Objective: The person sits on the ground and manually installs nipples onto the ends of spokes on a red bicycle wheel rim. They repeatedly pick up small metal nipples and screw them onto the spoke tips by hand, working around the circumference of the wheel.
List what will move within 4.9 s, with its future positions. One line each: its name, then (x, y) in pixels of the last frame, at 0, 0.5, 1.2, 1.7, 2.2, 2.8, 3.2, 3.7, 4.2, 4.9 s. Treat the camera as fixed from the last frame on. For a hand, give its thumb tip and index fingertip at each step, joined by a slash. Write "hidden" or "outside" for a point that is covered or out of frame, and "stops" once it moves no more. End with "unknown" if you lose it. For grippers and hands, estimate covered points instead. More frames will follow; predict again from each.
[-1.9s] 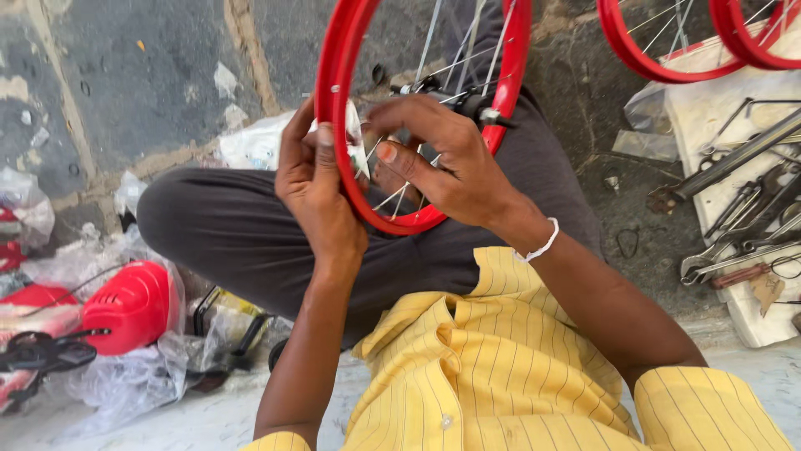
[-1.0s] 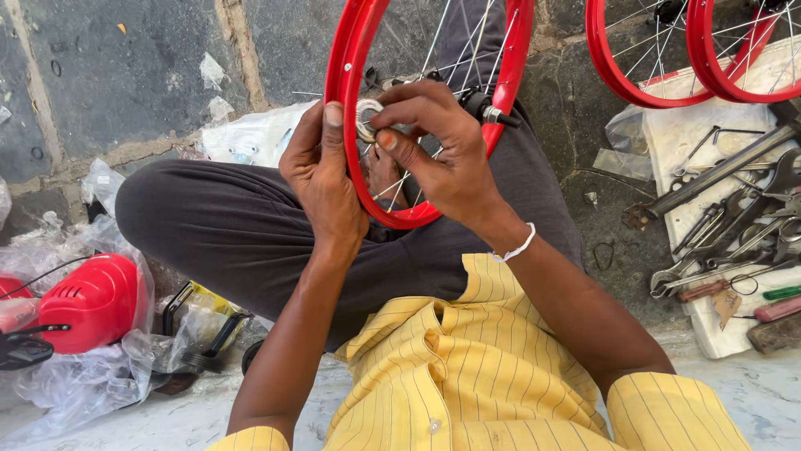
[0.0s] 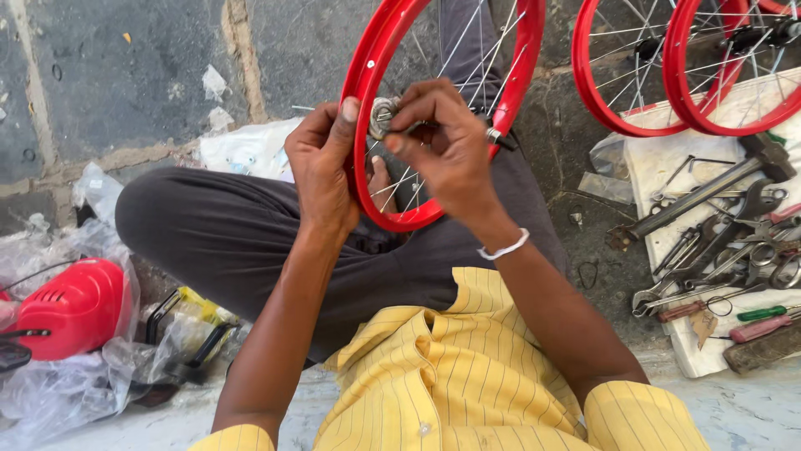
red spoked bicycle wheel: (443, 90) (437, 104) (456, 78) (418, 83) (449, 90) (445, 76) (449, 82) (453, 82) (446, 89) (476, 78)
round metal spoke wrench: (383, 118) (379, 128) (413, 95) (343, 98) (373, 98) (356, 89) (366, 86) (377, 93) (369, 89) (382, 99)
left hand: (340, 106)/(359, 116) (341, 102)/(357, 120) (358, 127)/(364, 103) (306, 80)/(315, 59) (336, 75)/(349, 88) (325, 67)/(342, 74) (336, 66)/(345, 71) (341, 65)/(349, 76) (342, 68)/(355, 85) (359, 87)/(362, 82)
right hand: (376, 142)/(381, 116) (382, 134)/(384, 105) (413, 106)/(418, 89) (351, 114)/(351, 69) (369, 96)/(377, 78) (356, 110)/(361, 68) (366, 110)/(373, 82) (368, 98)/(381, 70) (370, 110)/(382, 69) (396, 87)/(400, 69)

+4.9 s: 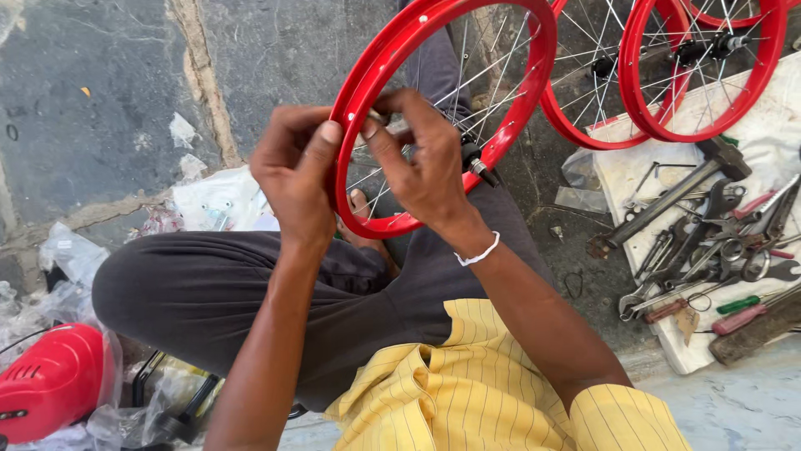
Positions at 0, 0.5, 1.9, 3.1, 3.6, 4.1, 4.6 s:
red spoked bicycle wheel: (443, 110) (424, 102) (422, 106) (419, 103) (409, 100) (427, 81) (421, 109)
round metal spoke wrench: (354, 135) (364, 141) (361, 150) (351, 154) (348, 155) (347, 151) (347, 147)
left hand: (330, 127)/(334, 120) (320, 126)/(339, 115) (317, 128)/(333, 115) (318, 131)/(328, 118) (317, 134)/(328, 120) (337, 156)/(342, 130) (314, 142)/(311, 108)
right hand: (366, 123)/(370, 106) (374, 169)/(373, 125) (369, 142)/(370, 134) (348, 172)/(349, 132) (350, 169)/(352, 131) (379, 129)/(380, 120) (355, 165)/(357, 136)

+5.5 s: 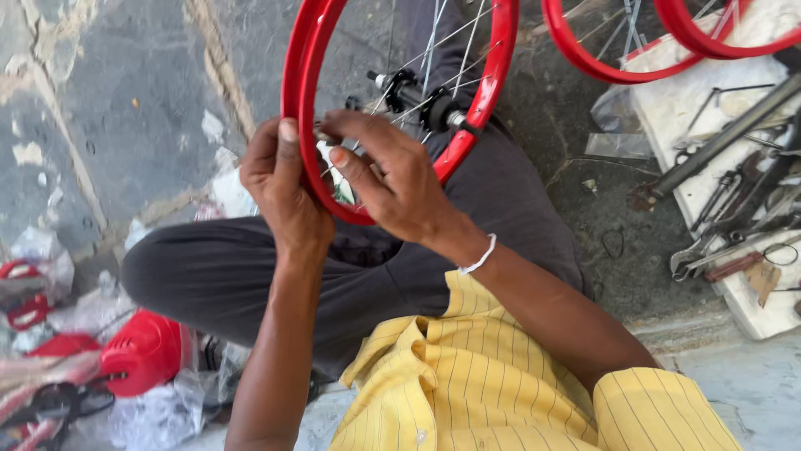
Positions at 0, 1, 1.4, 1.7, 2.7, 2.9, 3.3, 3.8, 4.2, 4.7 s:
red spoked bicycle wheel: (400, 83) (404, 87) (395, 86) (392, 89) (391, 87) (380, 91) (399, 84) (392, 90) (387, 88) (384, 83)
round metal spoke wrench: (323, 133) (322, 133) (316, 134) (318, 129) (363, 102) (336, 127) (339, 134) (331, 129) (320, 126) (330, 116)
left hand: (285, 130)/(305, 127) (281, 126)/(300, 133) (276, 124)/(294, 129) (281, 121)/(306, 132) (305, 138)/(320, 112) (289, 135)/(307, 114) (293, 135)/(308, 119) (281, 128)/(311, 134) (277, 126)/(311, 134) (285, 128)/(308, 120)
right hand: (338, 160)/(333, 121) (328, 158)/(330, 127) (328, 157)/(329, 128) (320, 158)/(320, 106) (355, 120)/(365, 96) (344, 154)/(342, 119) (343, 144)/(338, 111) (332, 155)/(328, 120) (322, 150)/(329, 122) (340, 145)/(336, 111)

